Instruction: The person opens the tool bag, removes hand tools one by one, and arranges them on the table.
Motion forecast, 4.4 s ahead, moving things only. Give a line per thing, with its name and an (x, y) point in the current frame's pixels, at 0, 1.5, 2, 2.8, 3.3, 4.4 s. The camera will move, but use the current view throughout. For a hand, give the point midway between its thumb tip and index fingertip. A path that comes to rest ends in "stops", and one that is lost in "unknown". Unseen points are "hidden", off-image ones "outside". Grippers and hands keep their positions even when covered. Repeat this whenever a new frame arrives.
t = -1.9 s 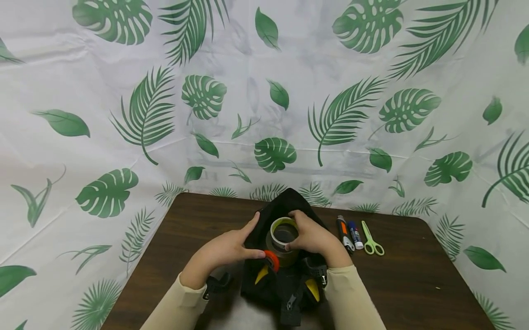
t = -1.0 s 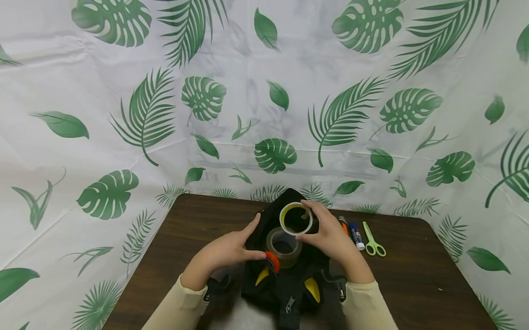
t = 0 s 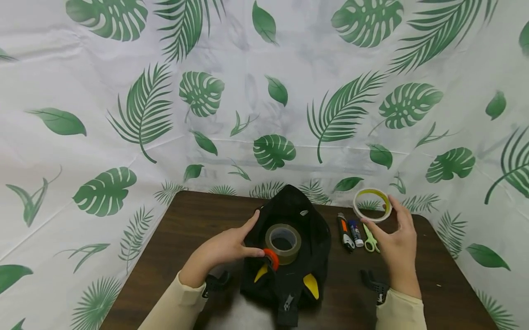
white tape roll with yellow core: (372, 205) (395, 239) stops
right hand: (378, 209) (402, 239) (399, 242) (403, 238) (431, 239) (392, 206)

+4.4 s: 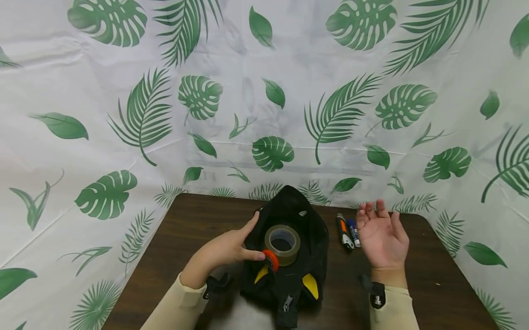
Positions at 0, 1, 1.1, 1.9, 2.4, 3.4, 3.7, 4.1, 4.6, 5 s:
wide clear packing tape roll: (283, 245) (283, 245) (283, 245) (279, 243) (281, 242) (281, 242) (281, 242) (278, 235) (281, 224) (295, 219)
right hand: (389, 206) (294, 222) (288, 221) (272, 231) (276, 230) (282, 239) (282, 239) (279, 230) (284, 218) (298, 216)

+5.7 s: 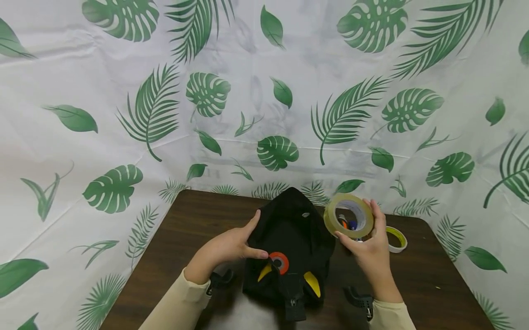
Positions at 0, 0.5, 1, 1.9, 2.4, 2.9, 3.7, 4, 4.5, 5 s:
wide clear packing tape roll: (349, 217) (375, 238) (405, 264) (412, 267) stops
right hand: (356, 217) (382, 236) (415, 261) (421, 264) (430, 263) (440, 264) (405, 235) (378, 219) (331, 198) (283, 222)

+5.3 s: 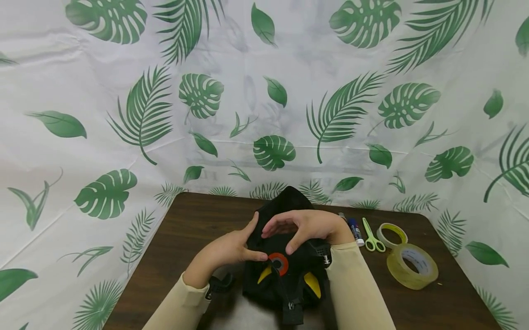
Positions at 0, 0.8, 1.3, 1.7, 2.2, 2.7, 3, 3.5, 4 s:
small orange tape roll: (278, 264) (278, 264) (275, 258) (273, 254) (271, 249) (271, 244) (275, 232) (309, 217) (352, 240)
right hand: (276, 239) (281, 260) (272, 253) (271, 251) (272, 249) (270, 241) (276, 227) (315, 210) (356, 241)

